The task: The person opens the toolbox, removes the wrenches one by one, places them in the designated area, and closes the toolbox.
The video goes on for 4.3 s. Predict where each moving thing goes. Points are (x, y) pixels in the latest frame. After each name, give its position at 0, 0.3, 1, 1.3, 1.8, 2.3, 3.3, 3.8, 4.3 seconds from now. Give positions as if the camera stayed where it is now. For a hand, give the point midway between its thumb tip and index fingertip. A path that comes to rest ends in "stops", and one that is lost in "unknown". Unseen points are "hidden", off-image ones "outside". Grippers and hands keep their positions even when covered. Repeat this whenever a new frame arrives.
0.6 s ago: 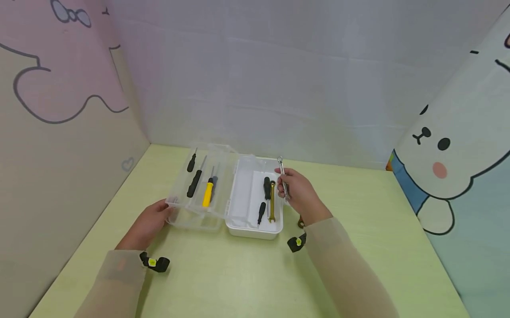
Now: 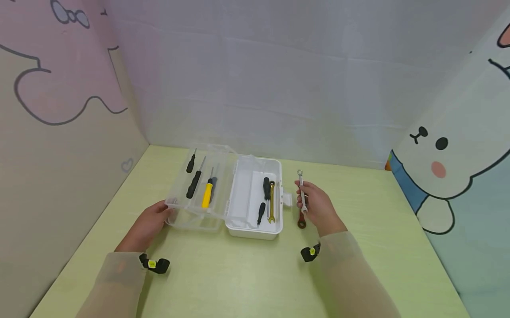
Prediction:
small silver wrench: (302, 191) (310, 196) (317, 202) stops
right hand: (297, 184) (306, 189) (312, 198) (313, 199) (314, 201) (315, 202) (288, 178) (265, 176) (262, 188)

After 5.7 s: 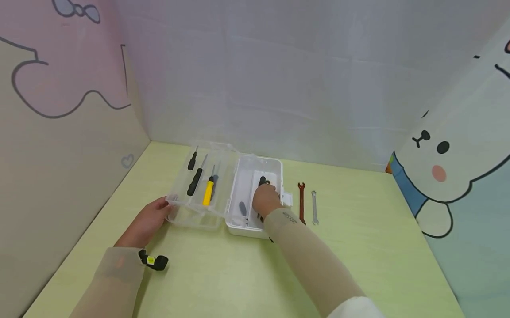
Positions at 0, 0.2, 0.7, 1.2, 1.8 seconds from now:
thick-handled black screwdriver: hidden (262, 182) (261, 183) (257, 184) (252, 189)

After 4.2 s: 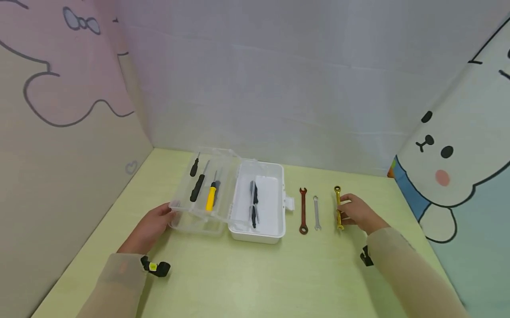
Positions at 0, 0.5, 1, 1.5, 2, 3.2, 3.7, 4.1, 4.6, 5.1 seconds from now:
right hand: (336, 203) (334, 205) (334, 209) (333, 209) (337, 208) (291, 214) (274, 215) stops

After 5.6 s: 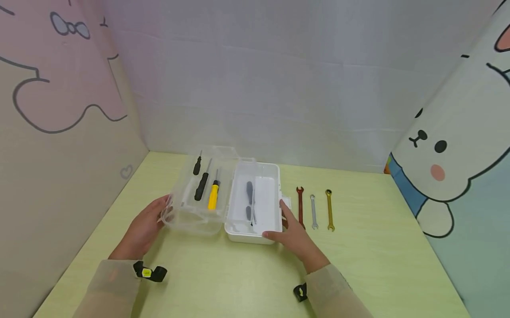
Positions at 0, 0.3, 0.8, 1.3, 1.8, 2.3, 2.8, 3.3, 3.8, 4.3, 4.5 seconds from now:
clear plastic toolbox lid: (196, 196) (196, 195) (197, 191) (199, 187) (200, 186) (201, 185) (210, 182) (221, 178) (237, 183) (252, 190) (254, 196)
left hand: (168, 197) (166, 196) (163, 190) (171, 185) (179, 184) (180, 183) (193, 183) (210, 184) (231, 183) (258, 195) (265, 201)

